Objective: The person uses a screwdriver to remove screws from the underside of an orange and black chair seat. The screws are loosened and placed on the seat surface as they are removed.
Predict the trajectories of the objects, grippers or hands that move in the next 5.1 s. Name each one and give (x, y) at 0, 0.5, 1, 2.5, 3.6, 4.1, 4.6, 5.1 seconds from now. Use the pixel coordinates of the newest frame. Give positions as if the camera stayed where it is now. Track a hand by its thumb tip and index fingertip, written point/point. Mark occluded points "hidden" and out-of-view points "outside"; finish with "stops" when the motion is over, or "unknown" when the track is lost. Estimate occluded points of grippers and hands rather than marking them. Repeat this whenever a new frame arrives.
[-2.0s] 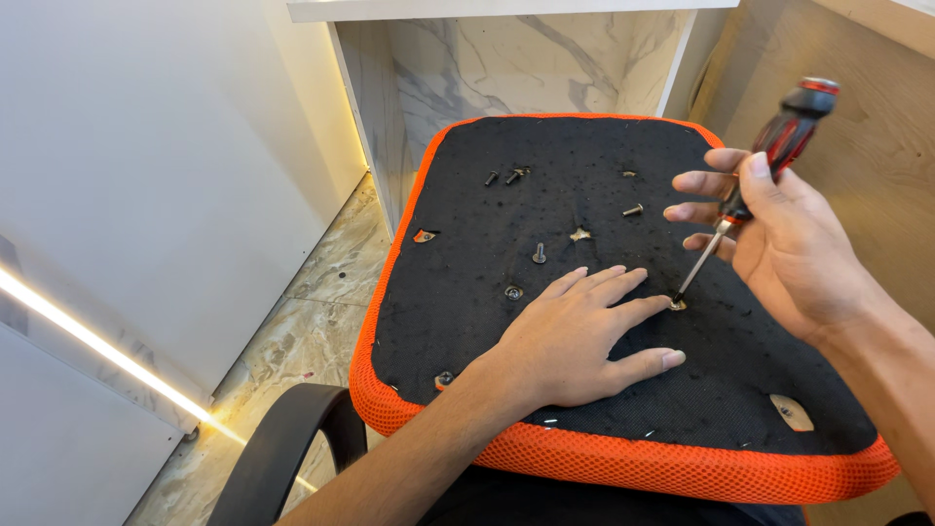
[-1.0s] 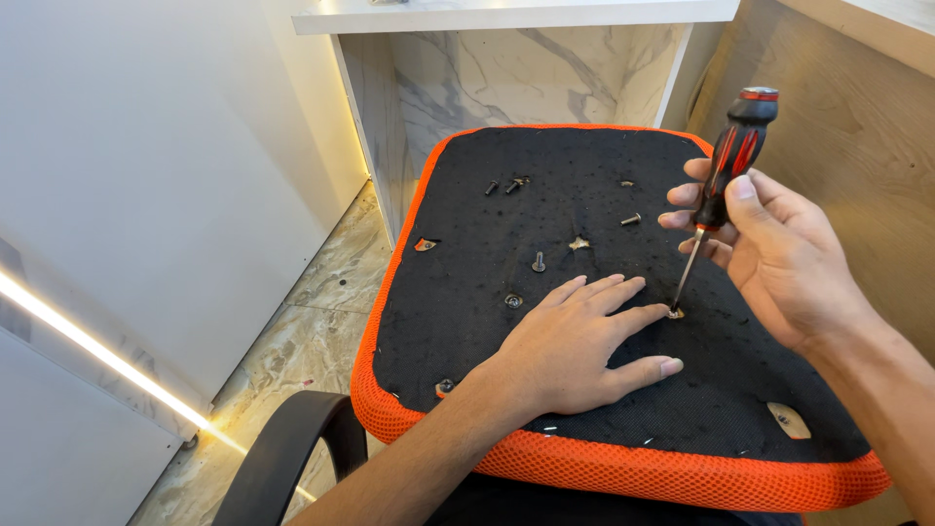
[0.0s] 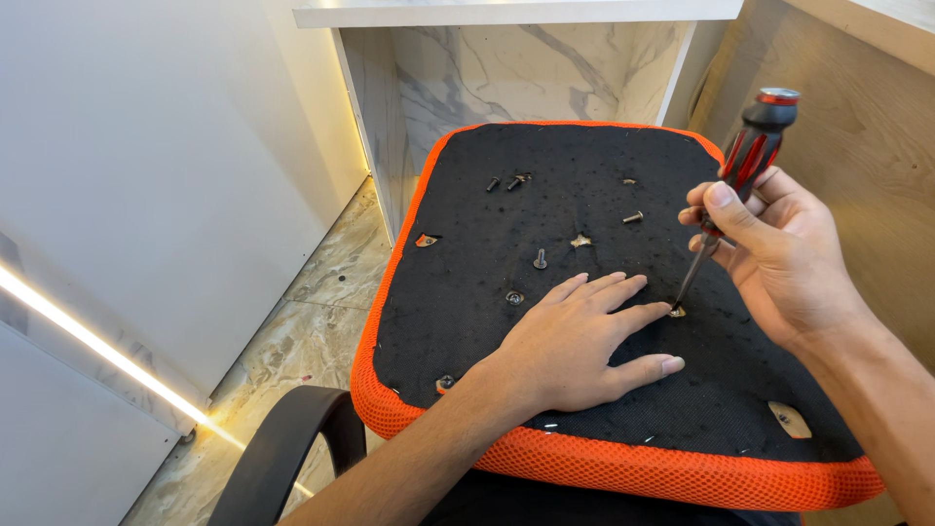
red and black screwdriver: (735, 187) (756, 191) (758, 191) (737, 185) (754, 187) (765, 191) (746, 187) (724, 184)
left hand: (676, 373)/(661, 308) (674, 371)/(662, 310) (675, 372)/(661, 310) (676, 373)/(664, 311) (664, 354)/(642, 294) stops
right hand: (717, 185)/(710, 172) (734, 184)/(714, 175) (750, 177)/(719, 169) (764, 177)/(714, 171) (726, 185)/(724, 174) (742, 180)/(725, 181) (752, 174)/(707, 171) (741, 185)/(697, 177)

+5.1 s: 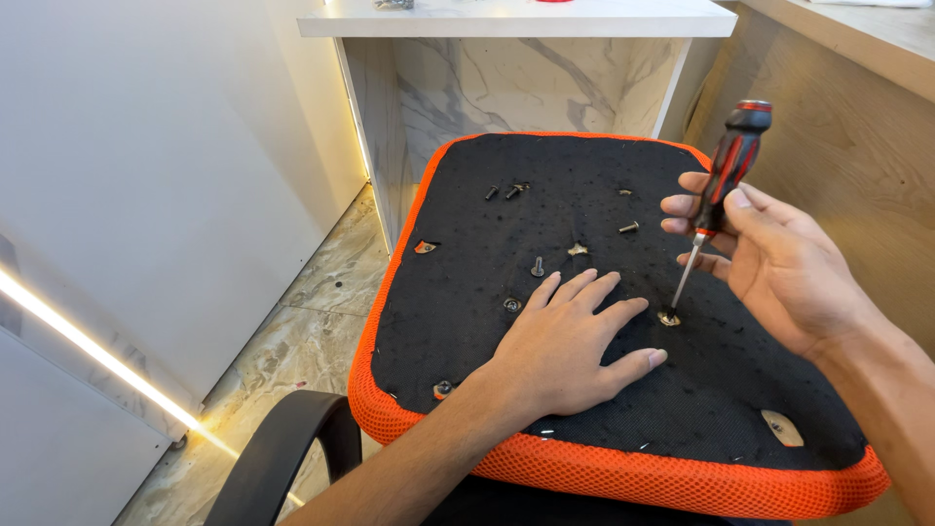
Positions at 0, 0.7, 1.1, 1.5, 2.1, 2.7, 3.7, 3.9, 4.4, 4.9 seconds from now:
red and black screwdriver: (719, 196) (748, 199) (750, 202) (739, 200) (746, 200) (717, 195) (752, 203) (722, 198) (740, 198) (733, 197)
right hand: (734, 197)/(692, 189) (737, 188)/(722, 182) (727, 193)/(719, 197) (713, 201)/(712, 194) (764, 186)/(716, 184) (726, 185)/(701, 184) (727, 190)/(712, 185) (751, 186)/(706, 179) (750, 187)/(712, 182) (727, 192)/(714, 183)

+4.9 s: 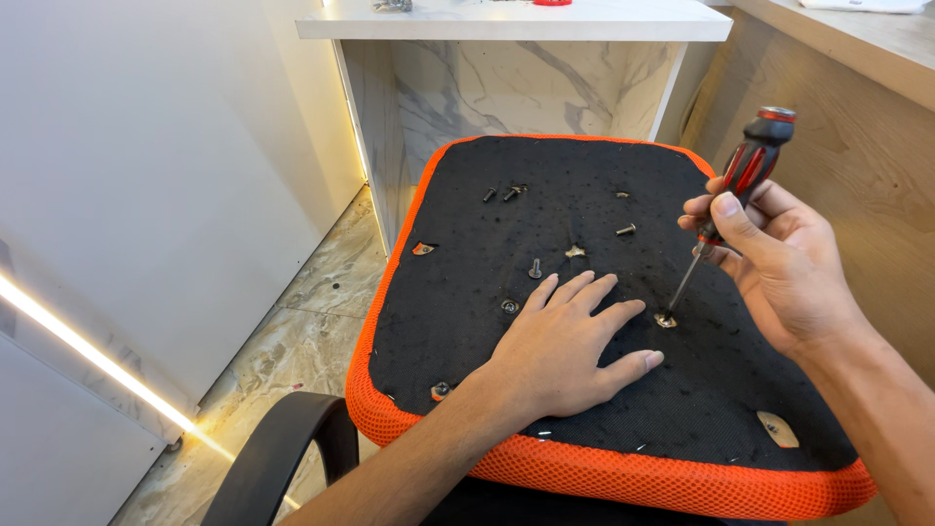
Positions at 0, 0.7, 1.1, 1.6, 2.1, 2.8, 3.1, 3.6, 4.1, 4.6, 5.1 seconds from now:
red and black screwdriver: (729, 202) (728, 204) (720, 200) (735, 202) (724, 200) (745, 205) (730, 203) (744, 211) (762, 213) (739, 204) (751, 206)
right hand: (723, 196)/(710, 187) (763, 186)/(701, 188) (749, 191)/(699, 187) (750, 191)/(712, 184) (738, 188)/(707, 187) (746, 189)/(709, 183) (718, 194)/(703, 185) (704, 200)/(698, 201) (730, 199)/(728, 180) (725, 191)/(714, 192) (720, 195)/(706, 198)

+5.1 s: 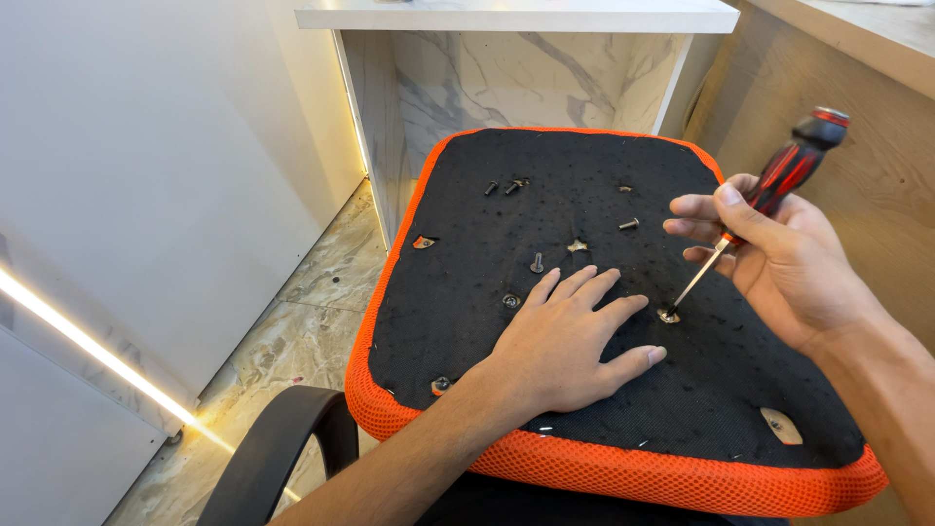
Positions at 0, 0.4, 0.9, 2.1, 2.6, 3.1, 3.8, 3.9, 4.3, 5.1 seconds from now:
red and black screwdriver: (760, 200) (741, 194) (759, 202) (744, 199) (750, 200) (754, 200) (724, 192) (728, 195) (746, 192) (762, 199)
left hand: (656, 360)/(638, 303) (657, 360)/(637, 302) (656, 362)/(638, 306) (629, 337)/(614, 321) (629, 339)/(621, 295) (655, 353)/(655, 319) (697, 356)/(662, 312) (697, 360)/(663, 317) (693, 344)/(664, 324) (683, 347)/(658, 323)
right hand: (728, 189)/(713, 192) (733, 181)/(715, 176) (732, 189)/(720, 186) (736, 189)/(721, 183) (741, 175)/(723, 182) (734, 182)/(715, 184) (733, 181)/(698, 168) (719, 189)/(702, 181) (750, 182)/(727, 175) (774, 166)/(746, 161)

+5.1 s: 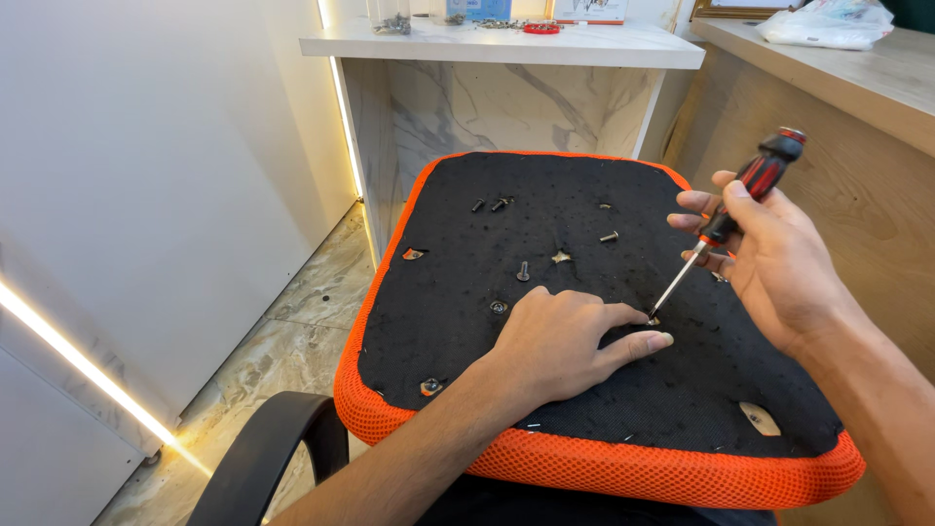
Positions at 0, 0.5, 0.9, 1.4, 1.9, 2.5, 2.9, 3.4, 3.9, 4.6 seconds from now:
red and black screwdriver: (732, 213) (716, 210) (688, 206) (700, 206) (711, 212) (714, 212) (721, 213) (711, 215) (696, 206) (702, 209)
right hand: (741, 183)/(717, 179) (717, 196)/(694, 181) (698, 200)/(674, 195) (699, 194)/(686, 194) (697, 202)/(689, 194) (708, 193)/(682, 191) (710, 195)/(680, 193) (732, 193)/(690, 201) (711, 199)/(677, 199) (686, 206)/(672, 195)

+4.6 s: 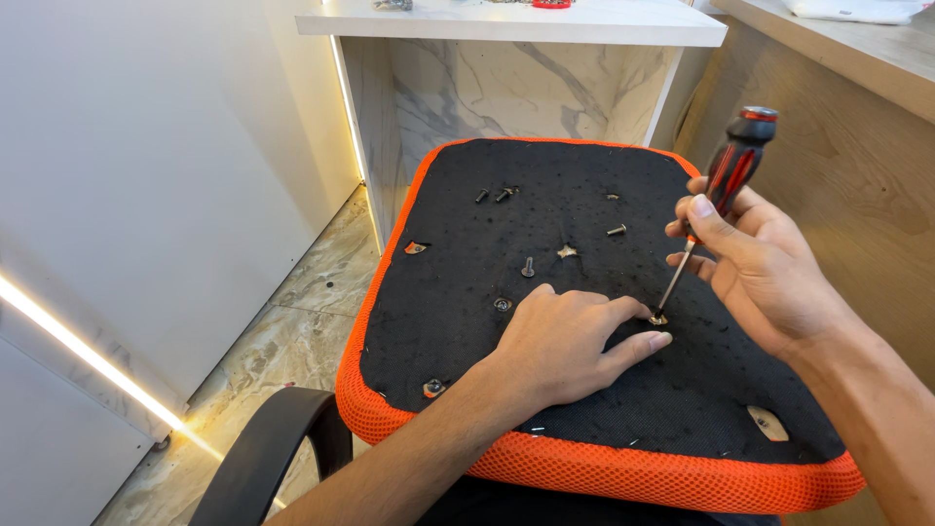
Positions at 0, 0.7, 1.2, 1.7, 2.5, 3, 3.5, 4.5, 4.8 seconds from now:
red and black screwdriver: (716, 202) (718, 201) (709, 200) (732, 203) (724, 203) (720, 201) (709, 200) (737, 211) (715, 203)
right hand: (699, 198)/(684, 187) (717, 194)/(691, 192) (722, 188)/(689, 178) (718, 191)/(712, 181) (736, 192)/(707, 177) (746, 184)/(700, 183) (726, 189)/(689, 190) (717, 190)/(709, 188) (737, 186)/(697, 183)

